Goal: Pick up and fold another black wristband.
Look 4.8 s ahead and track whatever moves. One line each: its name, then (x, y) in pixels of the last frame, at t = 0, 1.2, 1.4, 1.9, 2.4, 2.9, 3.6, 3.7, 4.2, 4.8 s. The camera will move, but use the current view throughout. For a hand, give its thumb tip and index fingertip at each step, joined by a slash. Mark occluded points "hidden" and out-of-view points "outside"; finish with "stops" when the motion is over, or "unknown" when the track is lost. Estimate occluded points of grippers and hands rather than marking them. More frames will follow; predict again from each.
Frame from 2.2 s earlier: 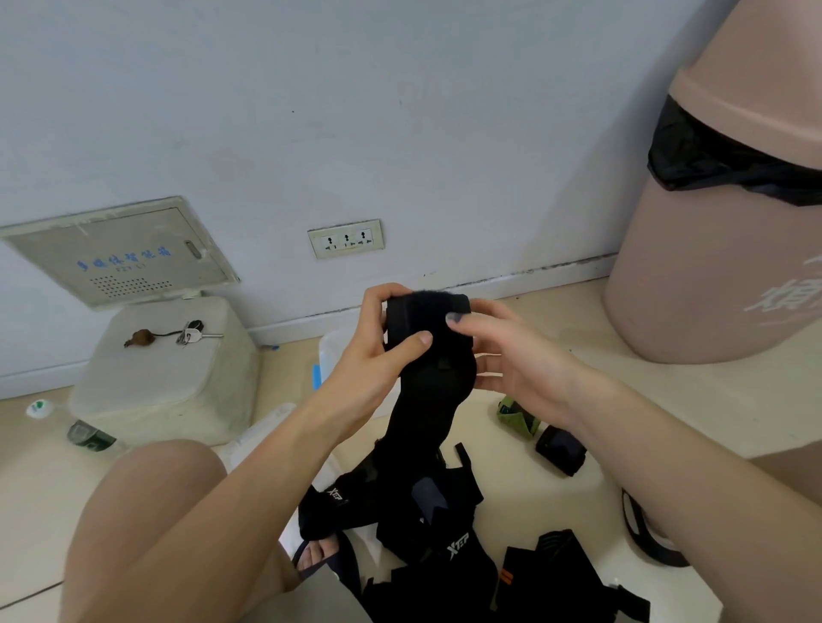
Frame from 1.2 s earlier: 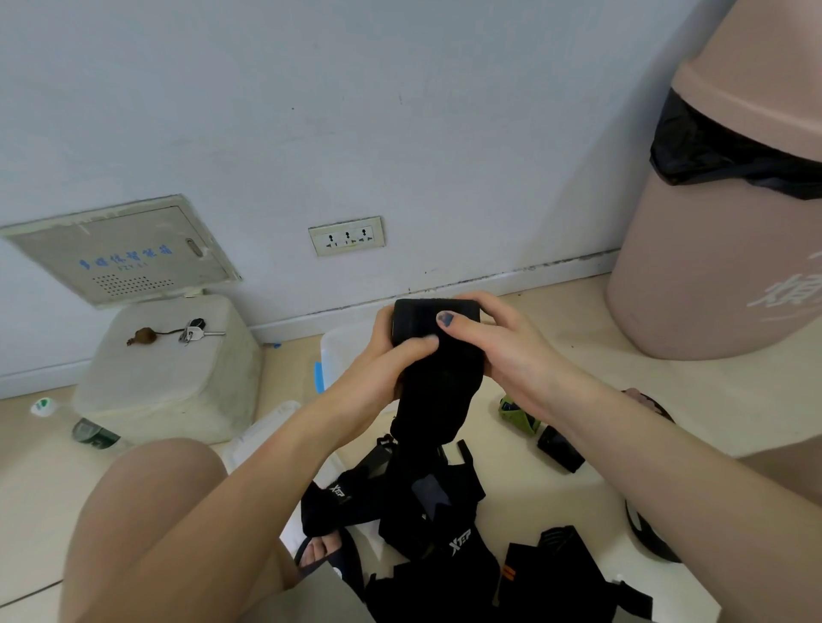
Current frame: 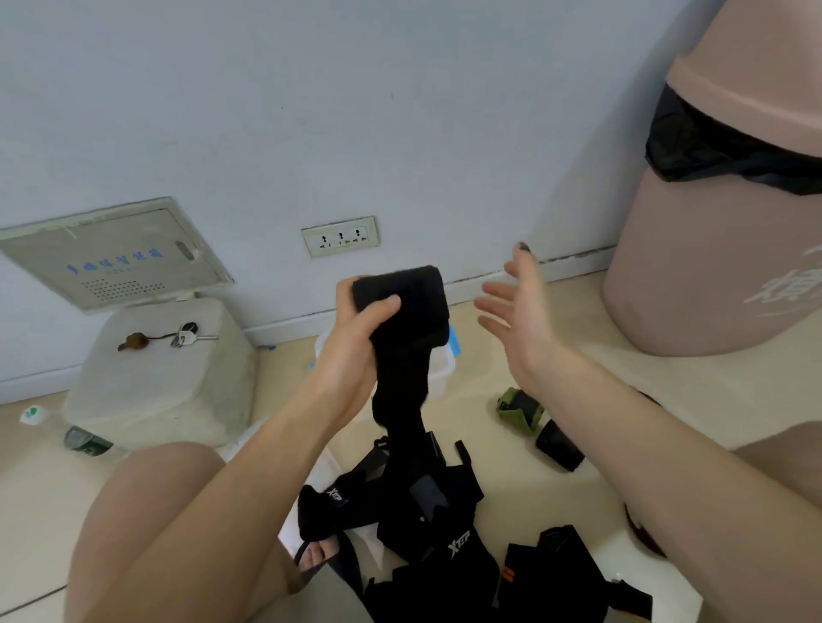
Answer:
black wristband with yellow XUEYING lettering: (405, 324) (430, 356) (423, 363) (432, 359) (427, 359) (423, 336) (470, 388) (487, 391) (521, 404) (515, 412)
left hand: (408, 304)/(397, 292) (417, 317)/(418, 311) (410, 331)/(414, 309) (417, 333)/(417, 305) (414, 325)/(423, 321) (417, 338)/(401, 315) (480, 374)/(475, 366) (489, 371)/(488, 371) (517, 368)/(526, 385) (529, 375)/(519, 386)
right hand: (504, 249)/(475, 269) (426, 313)/(428, 299) (420, 311)/(422, 290) (428, 312)/(427, 315) (425, 345)/(425, 306) (443, 372)/(467, 312) (494, 359)/(492, 379) (503, 358)/(498, 374) (539, 359)/(528, 358) (536, 372)/(526, 367)

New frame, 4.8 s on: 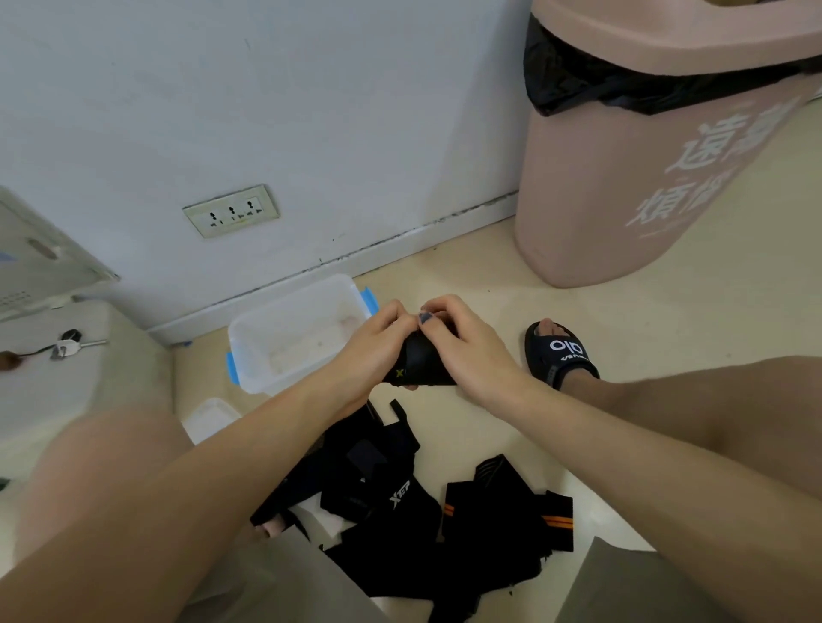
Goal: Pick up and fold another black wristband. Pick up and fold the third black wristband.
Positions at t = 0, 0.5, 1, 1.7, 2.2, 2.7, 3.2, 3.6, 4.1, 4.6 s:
black wristband with yellow XUEYING lettering: (420, 360) (443, 389) (503, 424) (516, 426) stops
black XTEP wristband: (396, 513) (396, 513) (404, 504) (404, 537) (391, 494) (364, 486) (353, 473) (352, 481) (367, 481) (366, 475)
black brace with orange stripes: (497, 523) (497, 523) (497, 523) (488, 532) (486, 534) (466, 510) (467, 474) (469, 501) (479, 534) (483, 524)
left hand: (421, 320)/(414, 333) (413, 353)/(419, 359) (401, 508)/(397, 473) (386, 512)/(401, 474) (373, 483)/(372, 472) (365, 441)/(351, 437) (360, 414)/(341, 420) (349, 418)/(335, 420) (366, 432)/(353, 439) (366, 427)/(375, 443)
right hand: (424, 315)/(417, 312) (446, 421)/(445, 362) (508, 437)/(513, 410) (471, 503)/(466, 492) (500, 566)/(484, 542) (416, 475)/(412, 486) (414, 446)/(399, 409) (429, 498)/(407, 468) (527, 564)/(522, 566) (393, 487)/(373, 429)

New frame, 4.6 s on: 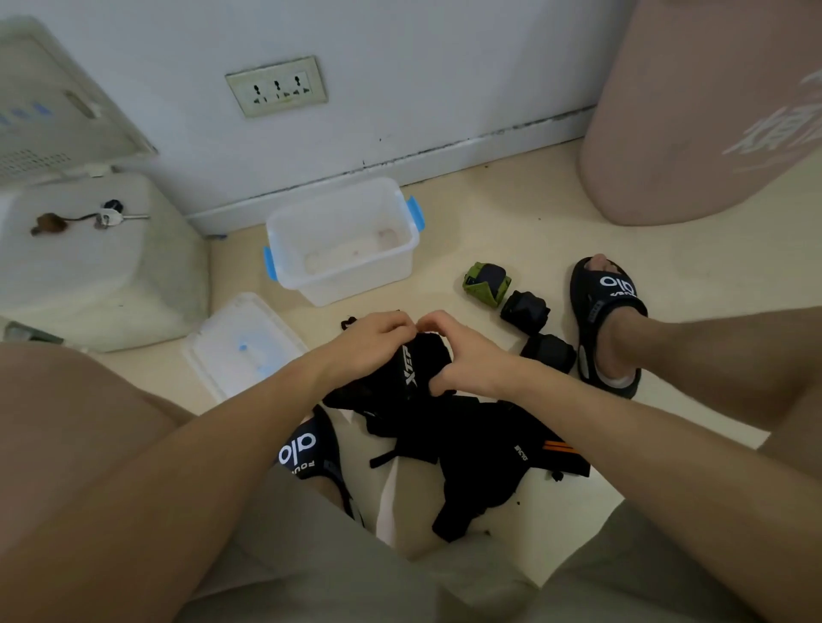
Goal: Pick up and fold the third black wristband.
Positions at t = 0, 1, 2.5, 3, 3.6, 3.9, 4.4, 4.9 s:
black XTEP wristband: (408, 371) (447, 340) (454, 325) (456, 258) (423, 203) (420, 202) (474, 155) (506, 250)
black XTEP wristband: hidden (400, 345) (376, 355) (378, 256) (377, 259) (390, 259) (434, 212) (393, 199)
left hand: (409, 329)/(417, 346) (377, 378)/(379, 313) (370, 291)/(357, 324) (343, 141)/(342, 188) (363, 86)/(352, 119) (359, 143)/(366, 131) (368, 203)/(366, 194) (307, 102)/(320, 94)
right hand: (431, 388)/(415, 333) (452, 316)/(437, 316) (413, 295)/(423, 308) (393, 194)/(395, 212) (363, 126)/(362, 142) (370, 134)/(367, 164) (437, 91)/(424, 101) (480, 195)/(487, 211)

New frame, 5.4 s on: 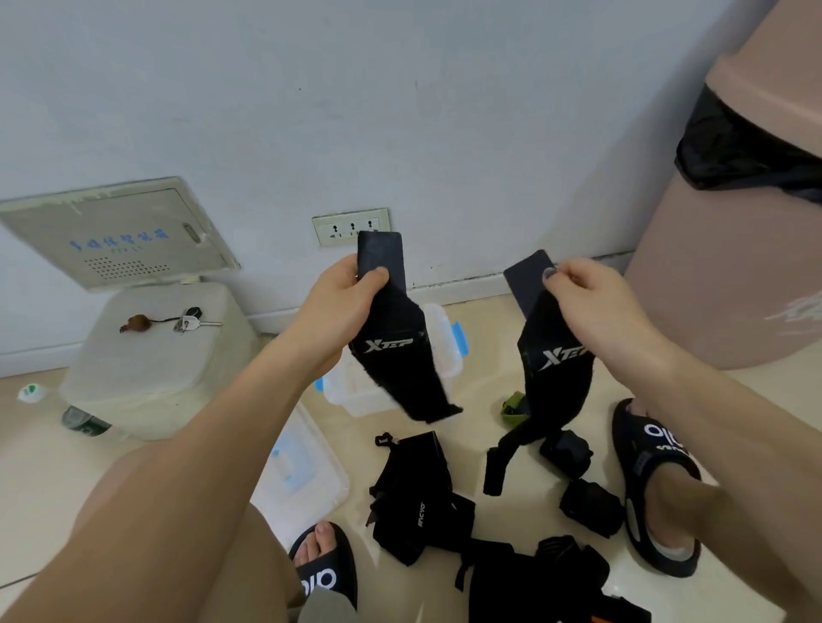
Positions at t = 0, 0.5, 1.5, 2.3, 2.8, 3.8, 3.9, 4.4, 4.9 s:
black XTEP wristband: (556, 360) (483, 398) (494, 366) (482, 374) (480, 373) (459, 370) (461, 370) (465, 368) (473, 369)
black XTEP wristband: (394, 347) (398, 344) (423, 340) (423, 353) (424, 354) (423, 365) (424, 365) (431, 353) (448, 360)
left hand: (380, 270)/(391, 276) (390, 265)/(409, 280) (422, 285)/(405, 282) (421, 299)/(447, 274) (429, 280)/(446, 269) (429, 285)/(448, 269) (429, 283)/(449, 267) (434, 280)/(455, 267) (456, 280)/(452, 259)
right hand: (545, 269)/(546, 298) (447, 319)/(438, 341) (491, 280)/(482, 296) (470, 291)/(459, 305) (468, 290)/(458, 307) (455, 308)/(470, 332) (455, 307)/(472, 332) (471, 271)/(478, 302) (480, 281)/(504, 271)

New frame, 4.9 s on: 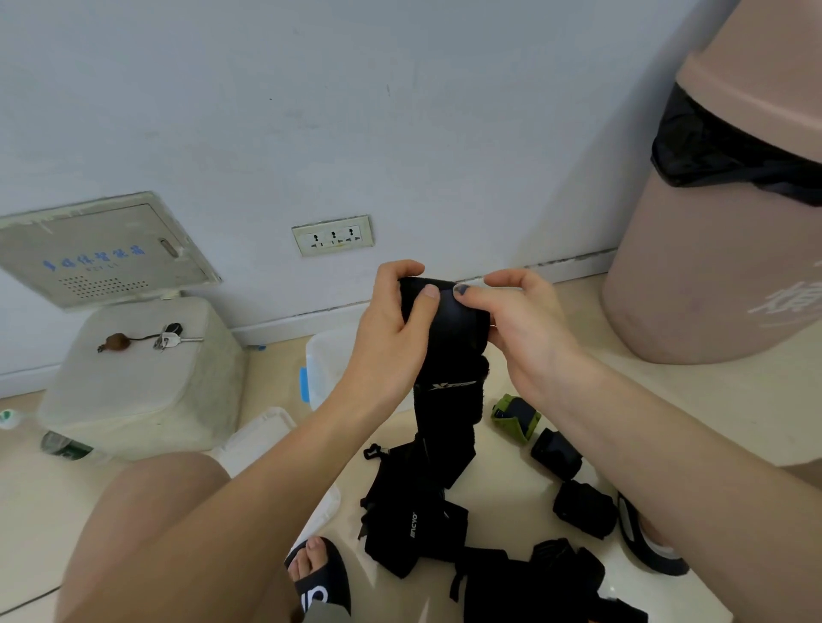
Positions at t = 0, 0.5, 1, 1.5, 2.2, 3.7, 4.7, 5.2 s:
black XTEP wristband: (451, 379) (456, 368) (448, 349) (446, 345) (456, 341) (447, 345) (452, 357) (453, 352)
black XTEP wristband: (425, 370) (423, 374) (422, 382) (418, 381) (422, 413) (403, 420) (400, 405) (435, 415)
left hand: (430, 288)/(426, 267) (429, 286)/(404, 251) (425, 287)/(406, 248) (427, 292)/(399, 249) (455, 308)/(458, 287) (447, 319)/(469, 316) (428, 312)/(425, 303) (432, 317)/(424, 293)
right hand: (454, 289)/(480, 277) (461, 279)/(481, 264) (458, 277)/(473, 265) (453, 286)/(466, 270) (470, 293)/(483, 266) (460, 313)/(471, 277) (453, 319)/(465, 274) (462, 340)/(468, 276)

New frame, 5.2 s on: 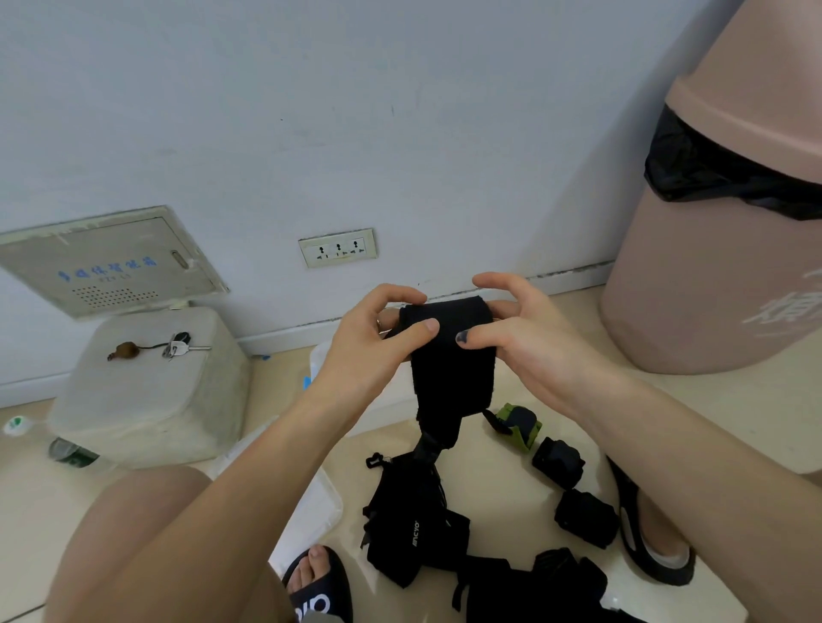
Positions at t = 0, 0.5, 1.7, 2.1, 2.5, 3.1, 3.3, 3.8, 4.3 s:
black XTEP wristband: (455, 357) (458, 355) (452, 351) (455, 343) (465, 336) (465, 336) (468, 340) (476, 330) (465, 339)
black XTEP wristband: (438, 417) (437, 417) (452, 423) (464, 420) (452, 432) (449, 431) (454, 438) stops
left hand: (434, 323)/(427, 301) (406, 310)/(425, 304) (414, 312)/(439, 309) (413, 300)/(429, 319) (428, 295)/(434, 322) (416, 285)/(424, 322) (422, 286)/(423, 323) (415, 296)/(438, 291) (429, 290)/(428, 304)
right hand: (463, 345)/(468, 286) (460, 334)/(457, 296) (458, 317)/(454, 290) (463, 300)/(464, 310) (475, 280)/(472, 275) (479, 279)/(478, 255) (479, 286)/(476, 263) (490, 279)/(481, 264) (474, 289)/(467, 271)

